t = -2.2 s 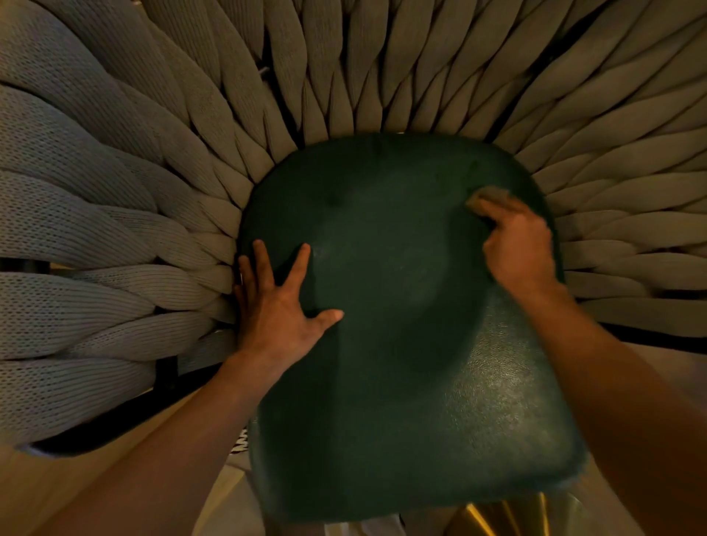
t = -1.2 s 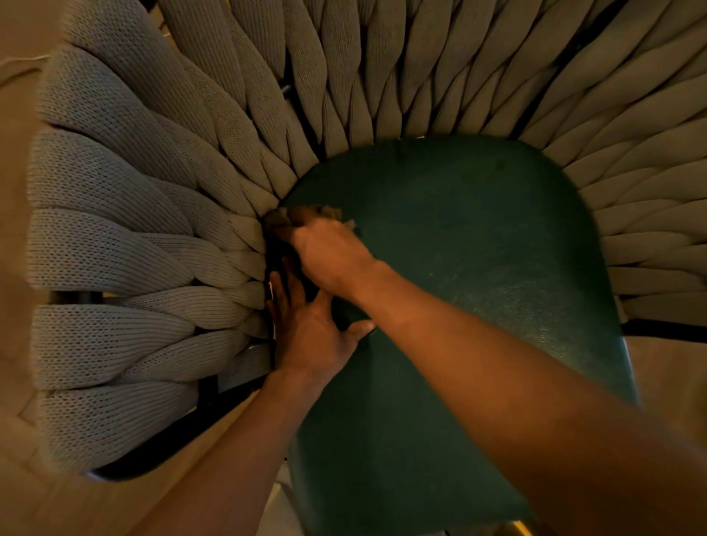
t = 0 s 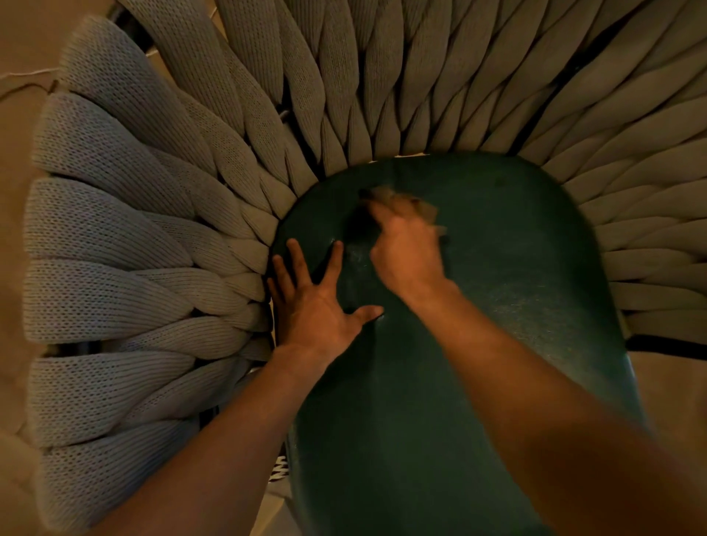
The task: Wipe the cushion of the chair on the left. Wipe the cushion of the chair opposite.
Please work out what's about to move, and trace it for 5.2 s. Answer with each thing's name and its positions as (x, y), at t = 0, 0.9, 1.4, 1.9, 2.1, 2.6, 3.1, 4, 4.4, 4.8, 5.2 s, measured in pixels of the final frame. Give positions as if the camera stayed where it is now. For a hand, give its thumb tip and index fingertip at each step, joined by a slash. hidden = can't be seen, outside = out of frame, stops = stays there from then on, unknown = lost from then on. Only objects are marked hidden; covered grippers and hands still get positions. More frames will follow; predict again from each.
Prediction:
brown-grey cleaning cloth: (404, 207) (541, 184) (574, 366) (606, 456) (637, 464) outside outside hidden hidden hidden hidden
left hand: (381, 304)/(335, 239) (380, 304)/(342, 244) (436, 425)/(412, 351) (444, 516)/(437, 425) (432, 524)/(436, 433) outside/(364, 497) outside unknown
right hand: (384, 238)/(368, 196) (534, 214)/(533, 177) (548, 415)/(564, 352) (584, 513)/(606, 454) (604, 505)/(637, 456) outside/(411, 531) outside unknown

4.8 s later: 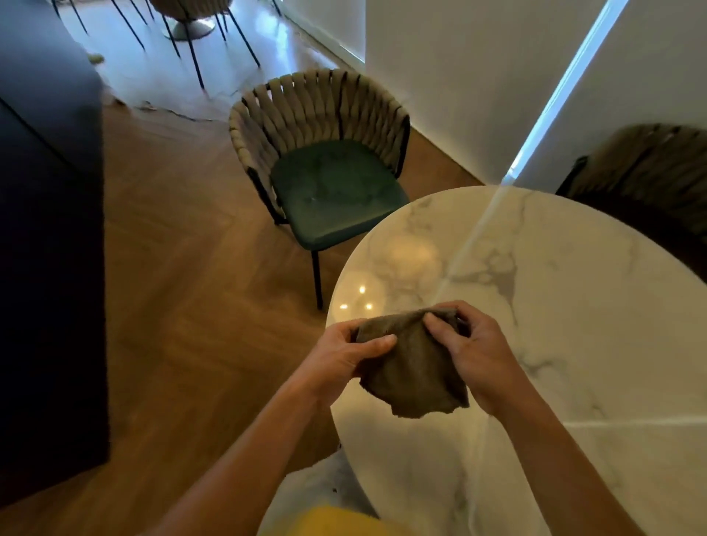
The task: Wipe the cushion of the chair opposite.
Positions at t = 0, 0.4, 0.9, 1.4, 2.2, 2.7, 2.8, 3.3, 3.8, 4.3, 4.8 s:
brown-grey cleaning cloth: (411, 362) (398, 337) (326, 274) (252, 202) (291, 178) (310, 215) (307, 222) (354, 221) (397, 192) (308, 226) (361, 201)
left hand: (393, 339)/(393, 328) (375, 309)/(377, 302) (303, 269)/(318, 261) (248, 189)/(265, 179) (289, 174)/(294, 175) (295, 217)/(292, 214) (297, 219)/(291, 213) (299, 222)/(291, 211) (298, 221)/(290, 211) (287, 211)/(291, 204) (300, 217)/(291, 210)
right hand: (427, 312)/(423, 309) (436, 294)/(436, 286) (360, 235)/(349, 232) (264, 176)/(262, 176) (292, 162)/(286, 167) (308, 215)/(314, 214) (304, 222)/(307, 222) (352, 230)/(355, 218) (396, 193)/(400, 194) (296, 229)/(298, 225) (363, 209)/(363, 199)

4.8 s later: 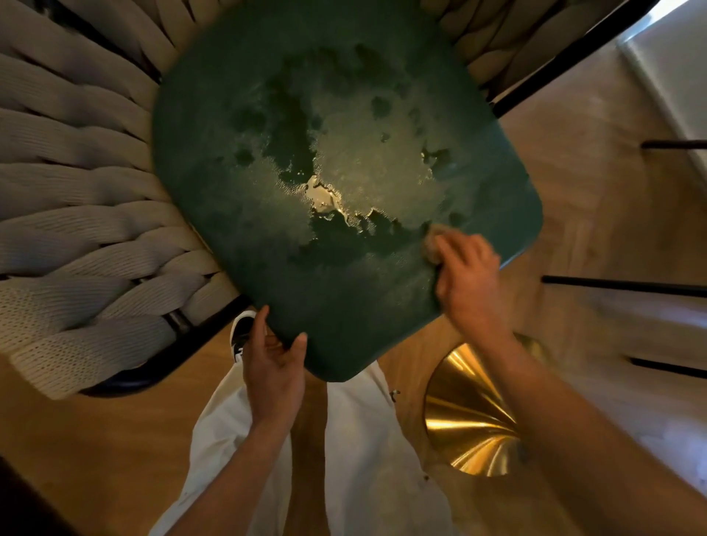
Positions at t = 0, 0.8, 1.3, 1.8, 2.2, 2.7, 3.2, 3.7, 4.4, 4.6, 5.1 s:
brown-grey cleaning cloth: (440, 243) (354, 297) (372, 257) (492, 157) (358, 259) (328, 268) (495, 138) (333, 238) (414, 162) (480, 112) (348, 197)
left hand: (303, 333)/(269, 303) (267, 329)/(254, 304) (300, 323)/(263, 303) (302, 326)/(260, 305) (286, 328)/(260, 307) (279, 307)/(242, 290) (303, 305)/(248, 283) (271, 307)/(248, 285) (303, 291)/(253, 262) (302, 291)/(250, 263) (263, 283)/(242, 266)
right hand: (448, 267)/(445, 238) (338, 318)/(324, 293) (368, 276)/(355, 257) (498, 172)/(489, 149) (341, 275)/(324, 260) (313, 293)/(299, 281) (503, 149)/(485, 129) (322, 264)/(303, 253) (424, 173)/(404, 161) (493, 130)/(461, 108) (337, 218)/(316, 204)

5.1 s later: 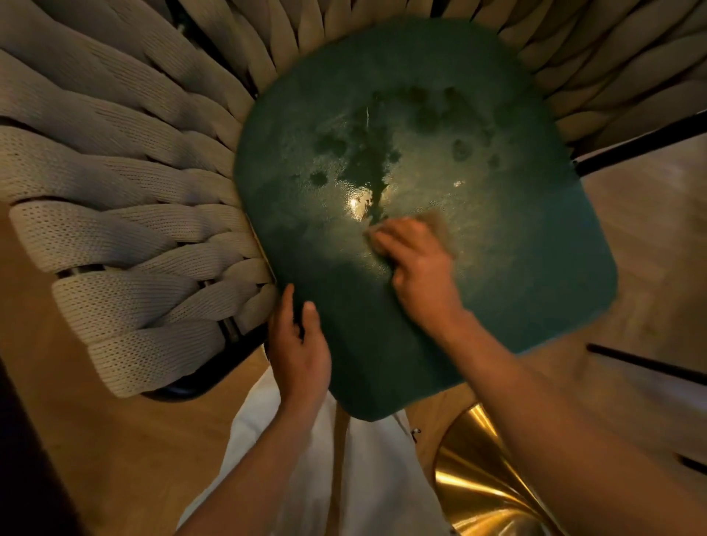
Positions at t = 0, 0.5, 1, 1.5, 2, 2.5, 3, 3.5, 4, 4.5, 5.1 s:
brown-grey cleaning cloth: (411, 233) (341, 252) (528, 159) (315, 254) (437, 175) (494, 142) (306, 220) (486, 117) (424, 133) (305, 178) (518, 73)
left hand: (310, 304)/(292, 282) (308, 295)/(277, 269) (350, 302)/(286, 268) (350, 332)/(302, 294) (366, 304)/(324, 259) (368, 300)/(325, 255) (368, 313)/(320, 269) (363, 293)/(317, 236) (362, 292)/(317, 233) (355, 287)/(314, 235) (360, 265)/(303, 199)
right hand: (396, 252)/(377, 234) (327, 278)/(314, 262) (546, 185)/(532, 156) (295, 283)/(282, 279) (432, 195)/(411, 183) (510, 163)/(493, 137) (291, 252)/(277, 249) (497, 150)/(466, 126) (425, 163)/(395, 141) (299, 215)/(281, 214) (526, 101)/(510, 74)

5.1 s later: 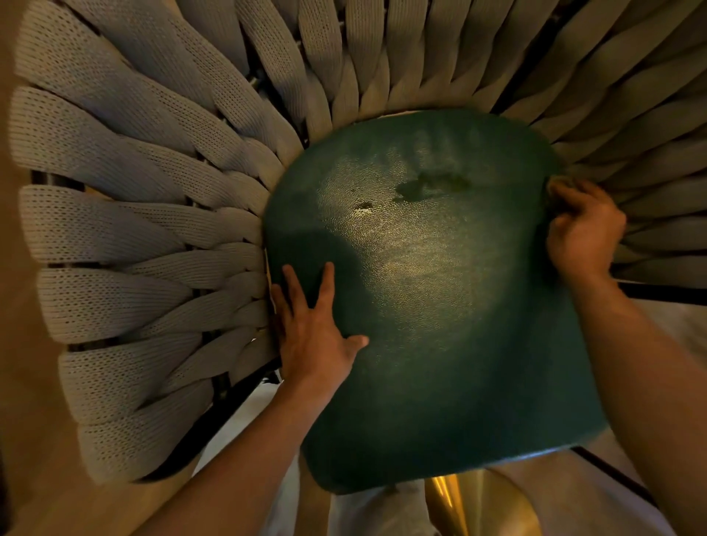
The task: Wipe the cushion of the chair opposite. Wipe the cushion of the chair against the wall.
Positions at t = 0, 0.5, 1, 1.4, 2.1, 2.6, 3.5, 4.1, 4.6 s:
brown-grey cleaning cloth: (563, 189) (356, 216) (406, 195) (537, 155) (319, 175) (536, 147) (325, 509) hidden hidden
left hand: (367, 333)/(327, 257) (365, 328)/(323, 264) (363, 297)/(324, 232) (362, 289)/(316, 227) (363, 290)/(318, 232) (364, 324)/(329, 269) outside/(298, 492) unknown
right hand: (565, 218)/(555, 186) (338, 251)/(315, 226) (400, 217)/(379, 201) (535, 180)/(529, 150) (314, 205)/(295, 183) (527, 183)/(518, 158) (340, 534)/(328, 493) unknown

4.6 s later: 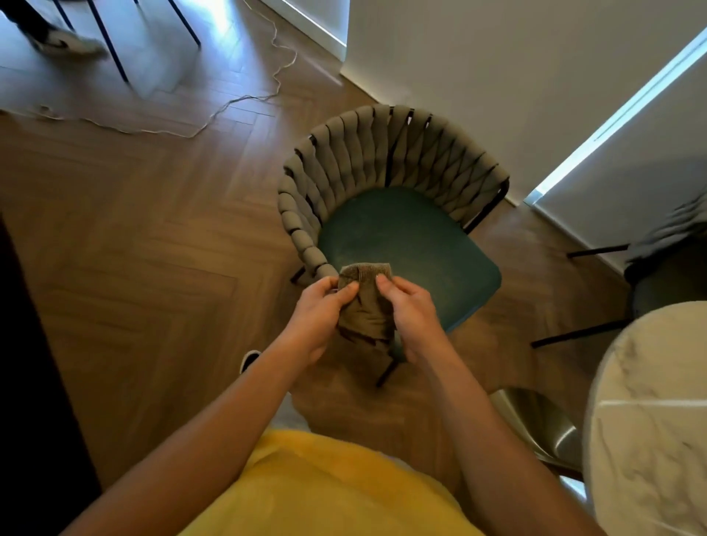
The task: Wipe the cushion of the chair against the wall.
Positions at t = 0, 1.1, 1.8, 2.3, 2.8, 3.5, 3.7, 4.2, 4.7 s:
brown-grey cleaning cloth: (366, 302) (241, 60) outside outside outside (667, 75) outside outside (680, 309)
left hand: (354, 286)/(362, 285) (246, 49)/(251, 43) outside outside outside (656, 72)/(670, 74) (701, 101)/outside outside (669, 285)/(669, 278)
right hand: (378, 275)/(364, 278) (261, 46)/(256, 45) outside outside outside (688, 77)/(675, 73) outside outside (673, 304)/(680, 307)

